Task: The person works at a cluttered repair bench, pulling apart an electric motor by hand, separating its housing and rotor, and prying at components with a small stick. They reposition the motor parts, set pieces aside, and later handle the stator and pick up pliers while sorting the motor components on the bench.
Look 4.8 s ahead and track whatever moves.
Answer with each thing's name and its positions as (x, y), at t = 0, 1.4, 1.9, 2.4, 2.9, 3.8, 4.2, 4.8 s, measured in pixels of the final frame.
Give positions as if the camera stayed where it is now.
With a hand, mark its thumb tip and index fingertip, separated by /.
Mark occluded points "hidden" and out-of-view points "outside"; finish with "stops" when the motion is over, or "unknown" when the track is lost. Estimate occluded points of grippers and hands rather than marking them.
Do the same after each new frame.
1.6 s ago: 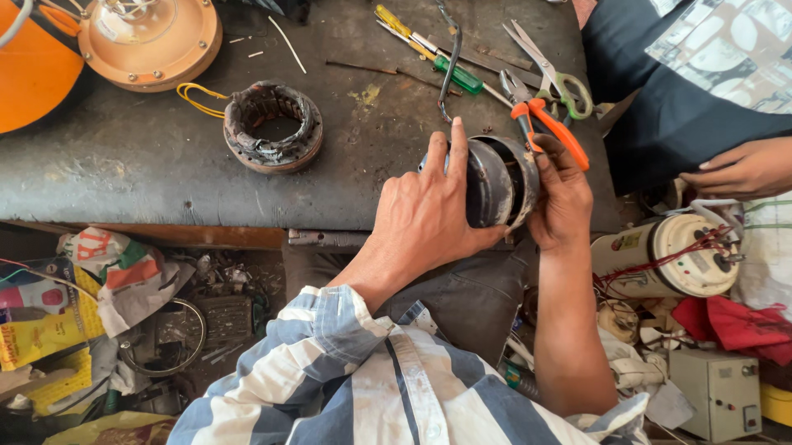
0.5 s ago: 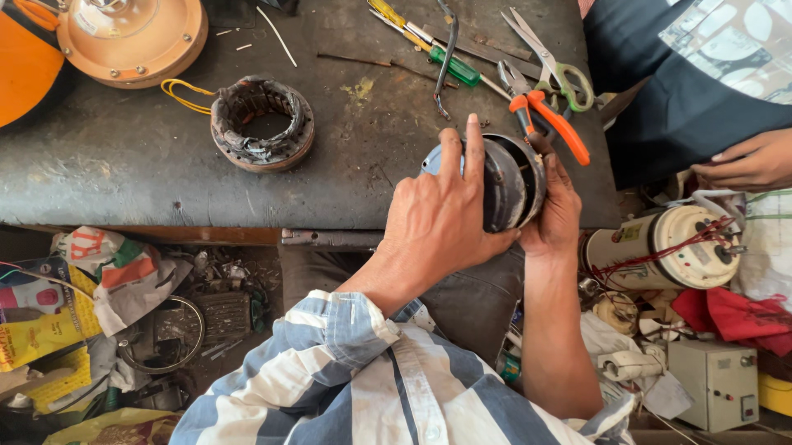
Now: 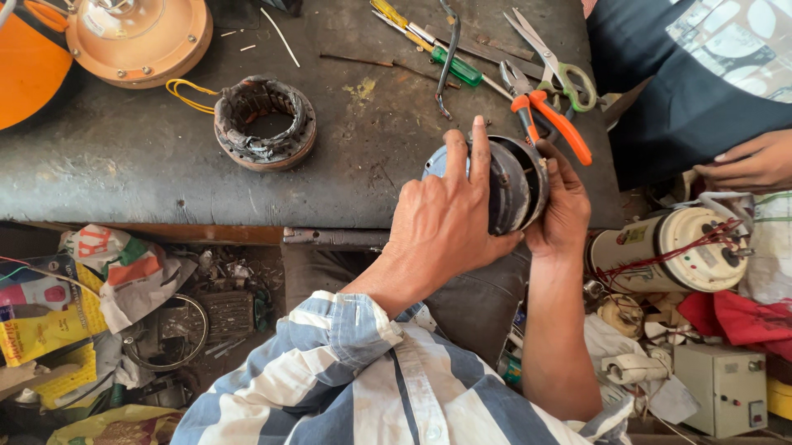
grey electric motor housing with shaft: (499, 184) (482, 195) (426, 171) (384, 125) (392, 123) (413, 122) (424, 118) (427, 120)
left hand: (514, 237)/(468, 117) (470, 262)/(430, 144) (416, 234)/(363, 139) (393, 162)/(348, 45) (408, 154)/(348, 49) (433, 131)/(379, 30) (443, 122)/(400, 21) (443, 119)/(411, 18)
right hand: (553, 162)/(541, 144) (455, 250)/(539, 158) (423, 214)/(439, 101) (420, 130)/(416, 39) (487, 129)/(480, 118) (468, 136)/(476, 128) (457, 131)/(470, 119) (462, 125)/(481, 109)

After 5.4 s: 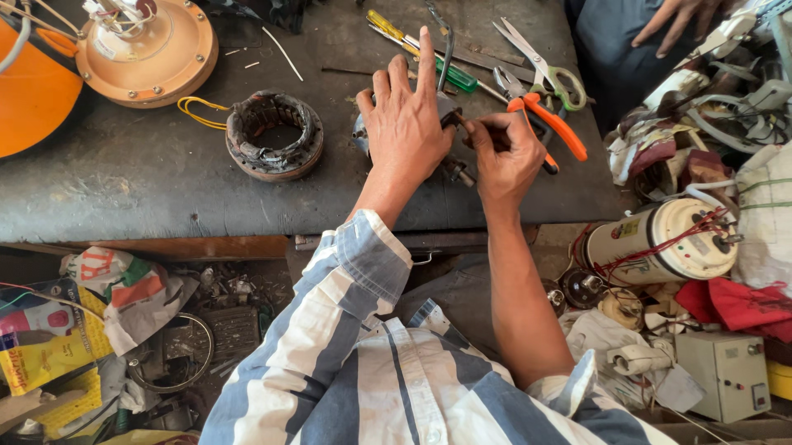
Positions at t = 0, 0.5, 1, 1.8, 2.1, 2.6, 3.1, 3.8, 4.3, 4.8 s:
grey electric motor housing with shaft: (433, 121) (433, 120) (432, 122) (431, 124) (420, 125) (381, 155) (368, 171) (412, 130) (413, 149) (433, 146)
long thin rusty bolt: (423, 81) (423, 81) (423, 81) (423, 81) (423, 81) (423, 81) (434, 78) (522, 97) (465, 155) (487, 139)
left hand: (445, 125)/(418, 30) (446, 127)/(413, 28) (446, 125)/(414, 30) (444, 126)/(407, 34) (434, 136)/(381, 50) (402, 179)/(320, 125) (388, 200)/(294, 161) (418, 164)/(359, 79) (419, 185)/(375, 88) (460, 109)/(426, 59)
right hand: (468, 118)/(479, 123) (477, 113)/(478, 138) (470, 132)/(479, 132) (475, 147)/(476, 129) (478, 149)/(473, 140) (429, 88)/(427, 73) (425, 73)/(424, 67) (496, 136)/(498, 114) (448, 188)/(458, 165) (497, 121)/(493, 114)

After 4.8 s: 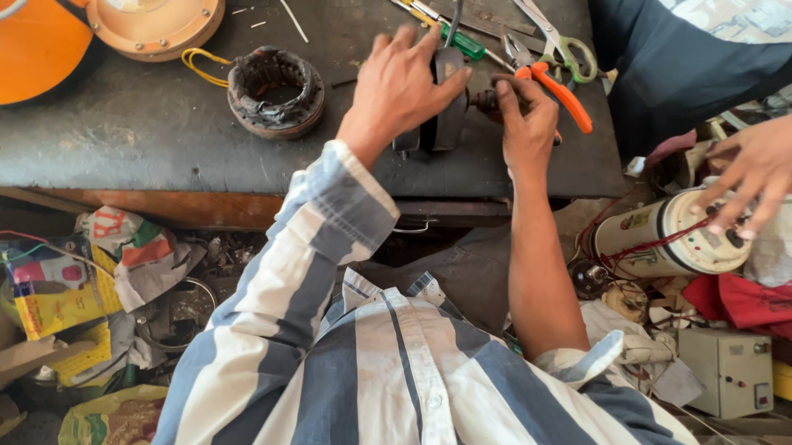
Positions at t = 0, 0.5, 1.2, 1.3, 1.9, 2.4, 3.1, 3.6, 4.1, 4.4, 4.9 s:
grey electric motor housing with shaft: (433, 109) (432, 100) (429, 94) (429, 93) (441, 90) (481, 89) (488, 91) stops
left hand: (461, 70)/(429, 17) (451, 56)/(439, 26) (416, 39)/outside (402, 44)/outside (451, 121)/(394, 17) (498, 133)/(473, 21) (504, 135)/(482, 28) (507, 139)/(487, 31) stops
right hand: (500, 85)/(497, 79) (522, 124)/(515, 104) (522, 114)/(509, 101) (513, 107)/(502, 97) (498, 81)/(500, 59) (539, 91)/(530, 75) (535, 88)/(523, 74) stops

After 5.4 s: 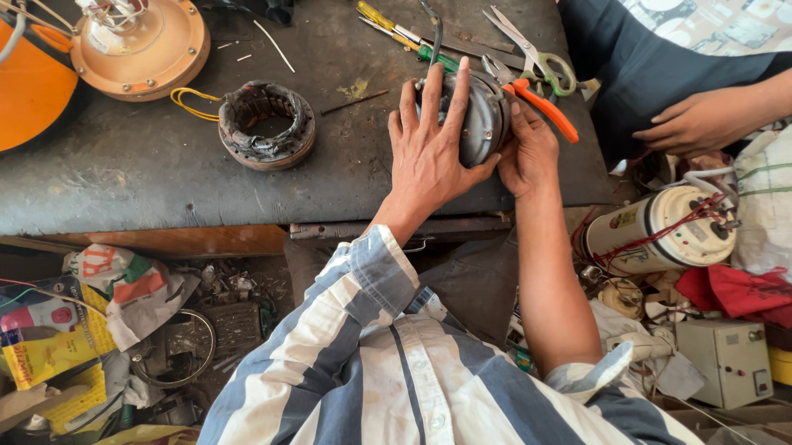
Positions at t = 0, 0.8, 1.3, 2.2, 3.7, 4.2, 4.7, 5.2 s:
grey electric motor housing with shaft: (473, 117) (437, 155) (424, 170) (387, 135) (397, 122) (403, 119) stops
left hand: (494, 159)/(463, 67) (451, 210)/(412, 143) (436, 219)/(429, 108) (407, 179)/(384, 60) (426, 135)/(379, 46) (436, 125)/(394, 38) (441, 119)/(403, 33) (441, 119)/(403, 30)
right hand: (517, 104)/(506, 89) (440, 219)/(492, 123) (452, 210)/(446, 137) (435, 91)/(432, 78) (428, 75)/(423, 70) (471, 100)/(468, 88) (467, 122)/(476, 103) (470, 123)/(478, 91)

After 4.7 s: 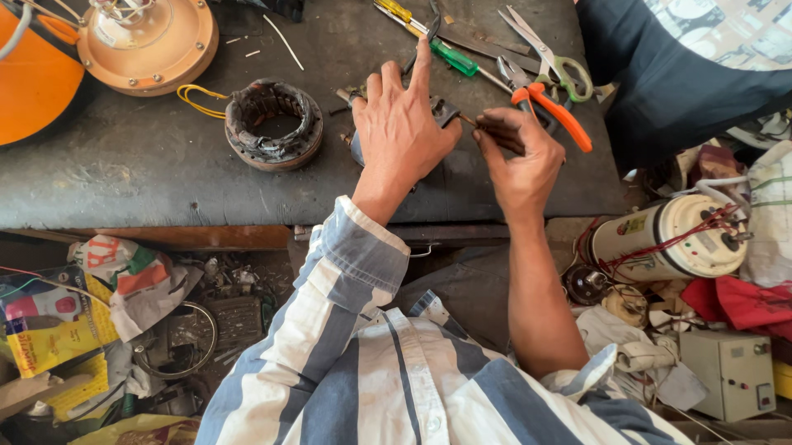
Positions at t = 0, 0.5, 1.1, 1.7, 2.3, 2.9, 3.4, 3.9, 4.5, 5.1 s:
grey electric motor housing with shaft: (415, 124) (414, 124) (414, 124) (413, 124) (413, 125) (411, 130) (408, 128) (405, 138) stops
left hand: (453, 124)/(417, 35) (453, 125)/(418, 32) (454, 124)/(417, 34) (454, 123)/(417, 34) (454, 123)/(416, 32) (449, 127)/(410, 37) (446, 133)/(406, 41) (436, 148)/(386, 57) (432, 155)/(373, 71) (432, 157)/(371, 75)
right hand: (479, 128)/(490, 110) (483, 130)/(493, 98) (476, 130)/(489, 104) (475, 130)/(486, 117) (474, 128)/(486, 120) (473, 139)/(479, 145) (465, 155)/(476, 143) (457, 144)/(465, 150) (446, 152)/(457, 166) (441, 174)/(456, 167)

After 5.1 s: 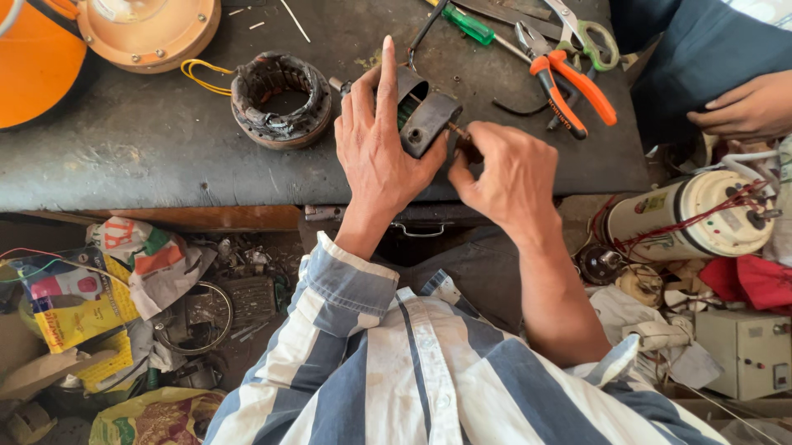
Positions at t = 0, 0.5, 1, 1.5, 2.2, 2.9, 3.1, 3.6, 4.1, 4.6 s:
grey electric motor housing with shaft: (413, 111) (408, 123) (411, 157) (423, 172) (463, 178) (458, 170) (462, 173) (461, 168) stops
long thin rusty bolt: (354, 72) (354, 72) (354, 72) (374, 54) (597, 60) (628, 85) (631, 93) (546, 128) (528, 129) (515, 123)
left hand: (446, 132)/(381, 42) (437, 148)/(374, 67) (437, 192)/(379, 139) (446, 220)/(444, 198) (465, 232)/(499, 225) (449, 238)/(491, 202) (456, 235)/(498, 210) (455, 234)/(496, 204) (468, 222)/(505, 205) (464, 223)/(503, 206)
right hand: (456, 149)/(471, 141) (458, 143)/(465, 156) (443, 80)/(448, 74) (391, 79)/(383, 70) (573, 111)/(650, 26) (532, 125)/(591, 53) (532, 137)/(576, 67) (522, 155)/(520, 133) stops

